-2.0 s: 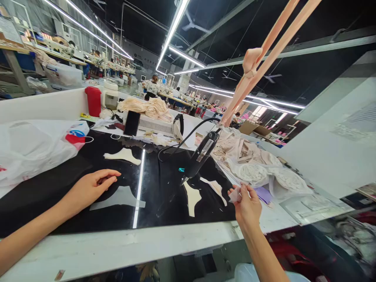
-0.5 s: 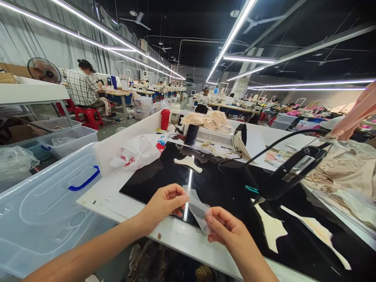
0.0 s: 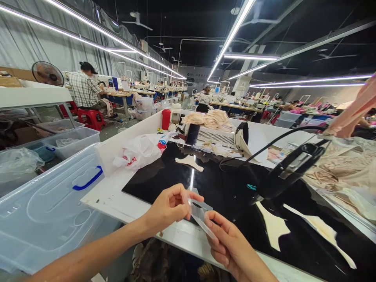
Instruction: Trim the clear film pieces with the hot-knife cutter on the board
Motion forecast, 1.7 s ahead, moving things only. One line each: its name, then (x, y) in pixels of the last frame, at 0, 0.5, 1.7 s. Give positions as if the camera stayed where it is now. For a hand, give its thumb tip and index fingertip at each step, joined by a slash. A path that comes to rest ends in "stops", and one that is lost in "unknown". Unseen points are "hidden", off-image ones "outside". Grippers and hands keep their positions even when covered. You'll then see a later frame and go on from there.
left hand: (192, 212)/(184, 208) (191, 203)/(181, 202) (188, 205)/(176, 205)
right hand: (205, 216)/(204, 222) (208, 226)/(204, 216) (216, 212)/(222, 234)

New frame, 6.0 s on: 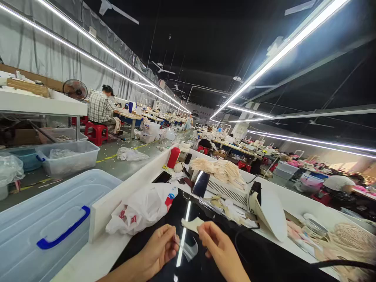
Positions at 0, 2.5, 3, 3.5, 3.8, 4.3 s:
clear film piece: (186, 248) hidden hidden (182, 250) (182, 258) outside

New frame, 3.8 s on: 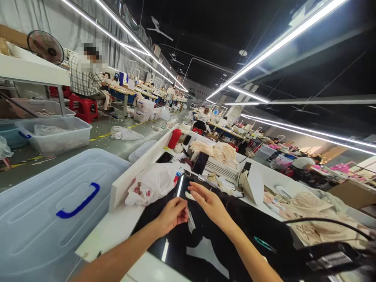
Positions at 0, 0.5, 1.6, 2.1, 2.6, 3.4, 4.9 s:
clear film piece: (191, 222) (197, 247) (216, 277) (207, 275) (199, 279) outside (213, 272)
left hand: (190, 201)/(184, 208) (205, 221)/(193, 223) (215, 254)/(194, 256) (200, 246)/(181, 257) (196, 240)/(182, 253) (220, 279)/(197, 281) (217, 264)/(208, 267)
right hand: (193, 191)/(189, 183) (203, 233)/(190, 222) outside outside outside outside/(200, 279) (224, 280)/(217, 277)

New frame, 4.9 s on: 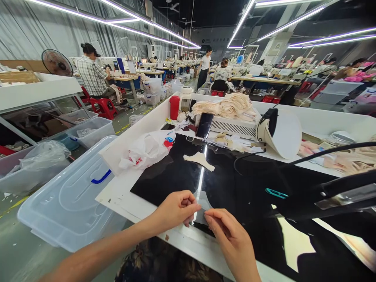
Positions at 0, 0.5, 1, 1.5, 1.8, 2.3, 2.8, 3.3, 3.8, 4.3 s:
clear film piece: (199, 212) (202, 200) (201, 200) (201, 201) (201, 201) (203, 198) (204, 197) (204, 197) (207, 205) (207, 208)
left hand: (201, 207)/(195, 209) (198, 195)/(195, 196) (198, 198)/(193, 200) (197, 197)/(192, 200) (197, 197)/(193, 199) (200, 203)/(200, 206) (200, 204)/(203, 204) (203, 206)/(204, 203) (204, 206)/(204, 202) (206, 209)/(203, 204)
right hand: (208, 218)/(204, 216) (209, 205)/(204, 201) (207, 204)/(202, 202) (206, 204)/(203, 201) (206, 204)/(202, 201) (206, 203)/(202, 201) (207, 203)/(202, 201) (206, 203)/(202, 200) (226, 210)/(224, 200) unknown

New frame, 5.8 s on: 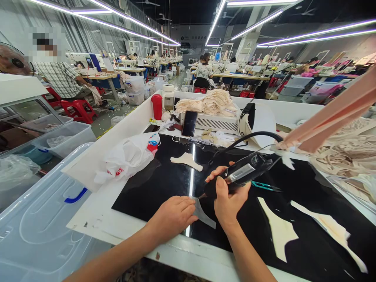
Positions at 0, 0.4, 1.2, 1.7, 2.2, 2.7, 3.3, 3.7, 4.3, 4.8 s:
clear film piece: (200, 212) (201, 212) (200, 212) (200, 212) (200, 212) (201, 212) (200, 210) (189, 204) stops
black hot-knife cutter: (242, 173) (241, 172) (236, 171) (235, 170) (227, 170) (280, 196) (277, 202) (278, 202) (281, 201) (282, 204)
left hand: (198, 218)/(196, 212) (198, 218)/(197, 210) (198, 219)/(200, 208) (199, 219)/(199, 208) (199, 219)/(198, 209) (197, 218)/(198, 210) (198, 219)/(200, 210) (211, 236)/(213, 224) stops
right hand: (216, 175)/(230, 167) (217, 174)/(229, 168) (214, 173)/(226, 166) (214, 171)/(225, 164) (211, 170)/(222, 163) (246, 196)/(258, 184) (243, 199)/(257, 187) (245, 198)/(259, 187) (245, 196)/(259, 187) (246, 201)/(259, 191)

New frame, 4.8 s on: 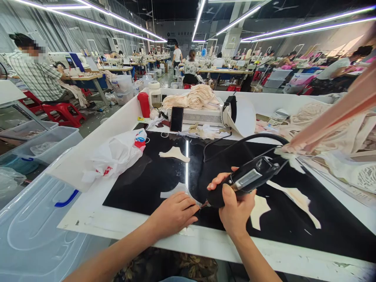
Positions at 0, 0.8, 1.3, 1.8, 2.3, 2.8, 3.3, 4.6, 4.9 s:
black hot-knife cutter: (246, 179) (203, 164) (192, 161) (190, 162) (193, 162) (190, 163) (190, 163) (217, 165) (216, 167)
left hand: (197, 219)/(201, 209) (165, 198)/(166, 194) (159, 191)/(165, 188) (161, 194)/(166, 189) (165, 197)/(166, 195) (163, 196)/(166, 189) (157, 197)/(167, 194) (166, 205)/(171, 204) (175, 212)/(184, 193)
right hand: (222, 182)/(233, 172) (185, 170)/(196, 158) (175, 168)/(185, 156) (174, 167)/(184, 157) (175, 169)/(186, 157) (173, 169)/(184, 158) (174, 169)/(184, 158) (195, 170)/(206, 161) (194, 171)/(205, 161)

